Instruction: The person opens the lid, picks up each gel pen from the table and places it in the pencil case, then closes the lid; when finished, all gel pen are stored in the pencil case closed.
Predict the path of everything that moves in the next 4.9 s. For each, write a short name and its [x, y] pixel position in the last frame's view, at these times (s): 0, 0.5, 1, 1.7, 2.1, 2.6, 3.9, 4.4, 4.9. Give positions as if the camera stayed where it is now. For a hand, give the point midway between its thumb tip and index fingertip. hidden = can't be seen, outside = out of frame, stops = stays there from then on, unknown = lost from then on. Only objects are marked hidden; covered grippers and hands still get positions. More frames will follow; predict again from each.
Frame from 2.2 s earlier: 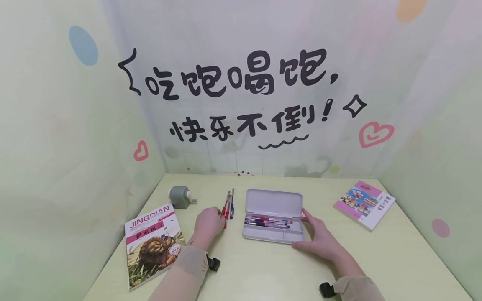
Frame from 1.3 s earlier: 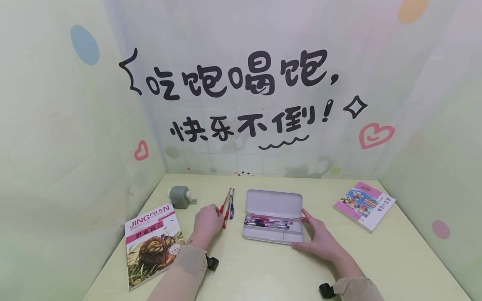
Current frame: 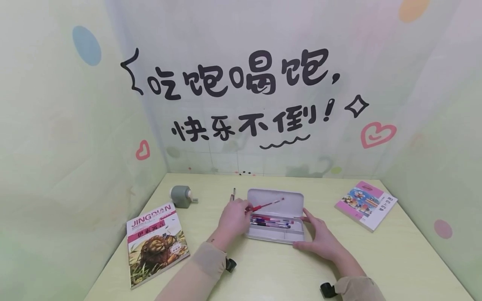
red gel pen: [265, 206] [274, 218] [276, 220] [272, 221] [272, 221] [272, 221] [272, 221] [272, 221] hidden
red gel pen: [229, 210] [229, 210] [229, 210] [229, 210] [229, 210] [230, 210] [241, 199] [257, 201] [275, 212]
left hand: [253, 213] [262, 220] [264, 221] [236, 209] [231, 211] [229, 218] [239, 207] [253, 208] [267, 217]

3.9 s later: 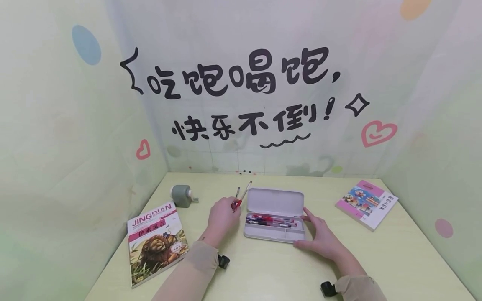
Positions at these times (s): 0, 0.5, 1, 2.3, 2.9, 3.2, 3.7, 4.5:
red gel pen: [241, 198] [257, 200] [275, 212] [274, 218] stops
left hand: [239, 206] [253, 207] [267, 216] [257, 205] [236, 203] [234, 207] [233, 211] [231, 215]

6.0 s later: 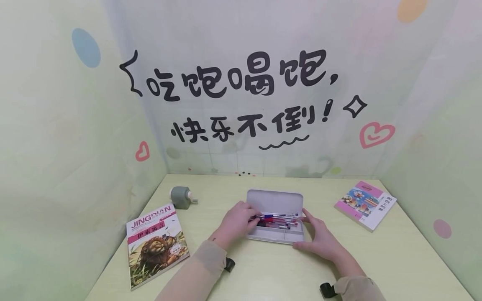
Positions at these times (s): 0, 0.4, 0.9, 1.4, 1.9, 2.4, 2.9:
left hand: [260, 219] [260, 222] [260, 213] [255, 193] [256, 194] [254, 205] [254, 222]

